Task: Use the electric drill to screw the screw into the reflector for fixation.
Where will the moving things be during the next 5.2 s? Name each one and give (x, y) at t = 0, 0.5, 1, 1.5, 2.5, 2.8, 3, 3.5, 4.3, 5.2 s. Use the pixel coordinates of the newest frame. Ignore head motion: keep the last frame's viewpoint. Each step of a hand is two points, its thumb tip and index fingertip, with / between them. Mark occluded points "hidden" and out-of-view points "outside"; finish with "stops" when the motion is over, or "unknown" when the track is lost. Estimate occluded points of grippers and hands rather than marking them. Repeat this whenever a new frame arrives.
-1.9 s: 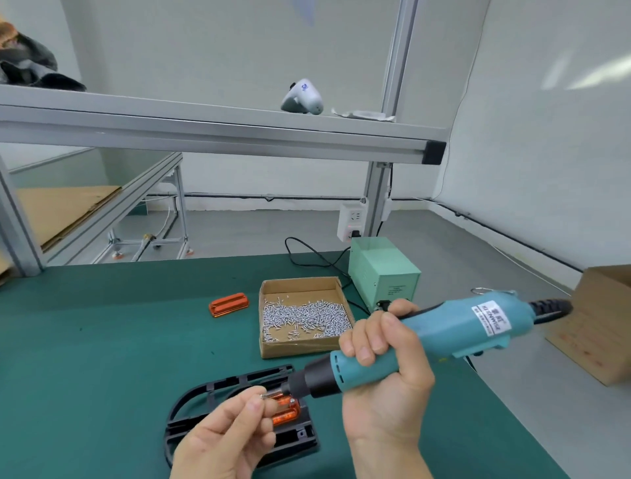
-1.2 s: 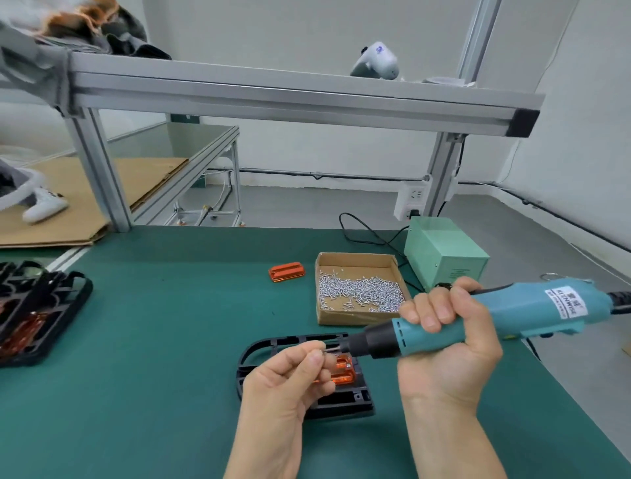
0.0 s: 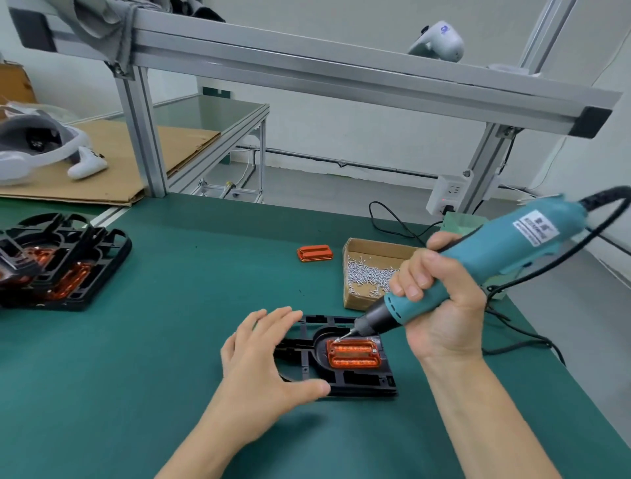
teal electric screwdriver: (468, 264) (408, 247) (389, 245) (363, 247) (356, 246) (357, 245) (359, 244) (371, 252) (365, 248) (374, 248)
left hand: (332, 386)/(311, 307) (332, 382)/(305, 302) (331, 381)/(306, 303) (330, 385)/(303, 301) (338, 402)/(304, 298) (339, 396)/(301, 296) (336, 396)/(301, 297) (335, 387)/(291, 297) stops
right hand: (416, 260)/(433, 247) (363, 259)/(372, 247) (345, 260)/(353, 250) (320, 268)/(324, 257) (318, 264)/(326, 271) (317, 261)/(329, 267) (318, 264)/(335, 262) (328, 281)/(334, 257) (323, 280)/(327, 257) (325, 270)/(338, 257)

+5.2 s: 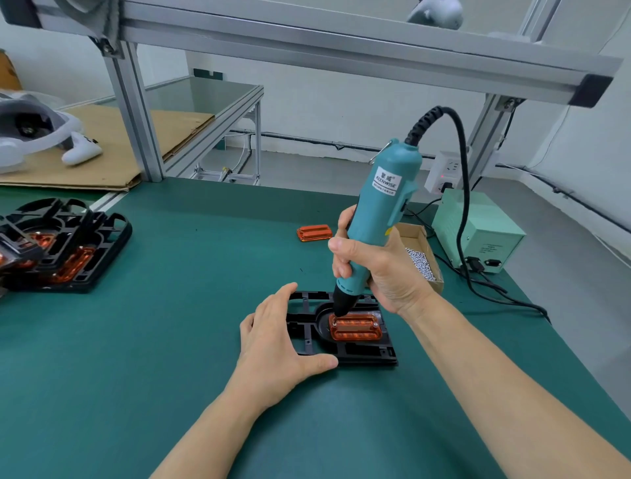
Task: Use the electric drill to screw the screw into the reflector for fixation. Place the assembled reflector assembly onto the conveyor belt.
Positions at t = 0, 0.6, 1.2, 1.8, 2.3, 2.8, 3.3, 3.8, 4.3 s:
teal electric screwdriver: (374, 221) (394, 226) (390, 228) (574, 212) (615, 236) (533, 293) (510, 316) (513, 340) (499, 341)
left hand: (338, 357)/(295, 275) (338, 356)/(293, 274) (338, 356)/(292, 275) (336, 351)/(292, 274) (349, 331)/(335, 287) (335, 335)/(320, 302) (338, 346)/(321, 308) stops
right hand: (326, 244)/(338, 231) (342, 245)/(355, 227) (336, 242)/(347, 229) (536, 172)/(547, 189) (604, 181)/(592, 208) (488, 276)/(506, 276) (468, 296)/(489, 301) (479, 314)/(509, 316) (471, 305)/(500, 324)

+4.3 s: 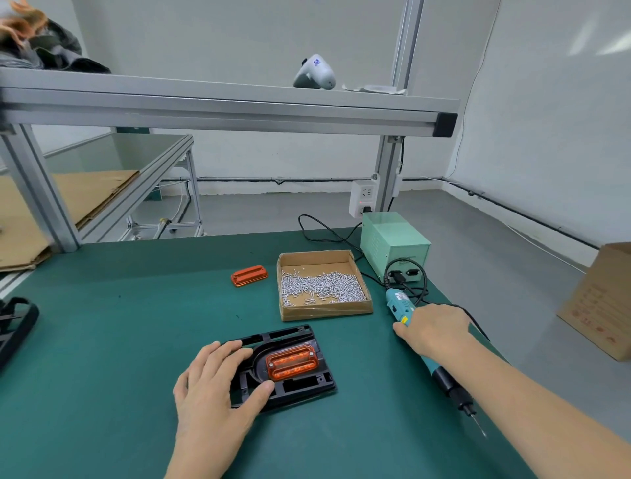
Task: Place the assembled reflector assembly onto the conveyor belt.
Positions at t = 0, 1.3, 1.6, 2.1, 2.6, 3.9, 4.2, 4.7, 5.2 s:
black pedal with orange reflector: (269, 370) (270, 370) (270, 370) (257, 366) (250, 361) (88, 359) outside outside outside
left hand: (271, 389)/(257, 350) (285, 413)/(256, 351) (286, 414)/(258, 352) (244, 395)/(205, 346) (230, 358)/(194, 338) (64, 384)/outside outside outside outside
right hand: (398, 316)/(425, 327) (299, 331)/(287, 315) (291, 337)/(277, 319) (275, 348)/(277, 323) (274, 343)/(266, 311) (127, 355)/(124, 318) (49, 354)/(48, 314) outside outside

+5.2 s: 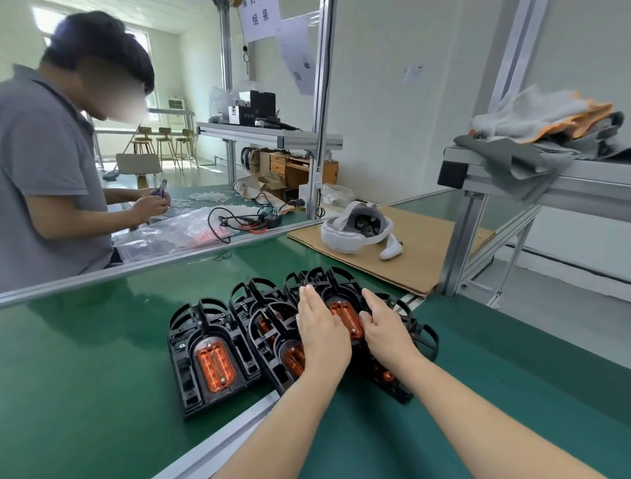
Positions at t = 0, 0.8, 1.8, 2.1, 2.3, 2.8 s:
black pedal with orange reflector: (338, 308) (334, 306) (333, 299) (331, 294) (323, 292) (323, 296)
black pedal with orange reflector: (404, 358) (404, 358) (390, 345) (386, 339) (372, 330) (376, 331)
black pedal with orange reflector: (288, 351) (288, 351) (288, 351) (280, 347) (289, 368) (292, 382)
left hand: (327, 314)/(304, 281) (362, 347)/(354, 308) (360, 339)/(357, 305) (356, 333)/(351, 298) (348, 323)/(343, 293) (347, 323)/(342, 293)
right hand: (362, 310)/(361, 290) (358, 296)/(358, 282) (395, 338)/(417, 327) (388, 330)/(412, 314) (374, 323)/(383, 320) (378, 322)/(396, 305)

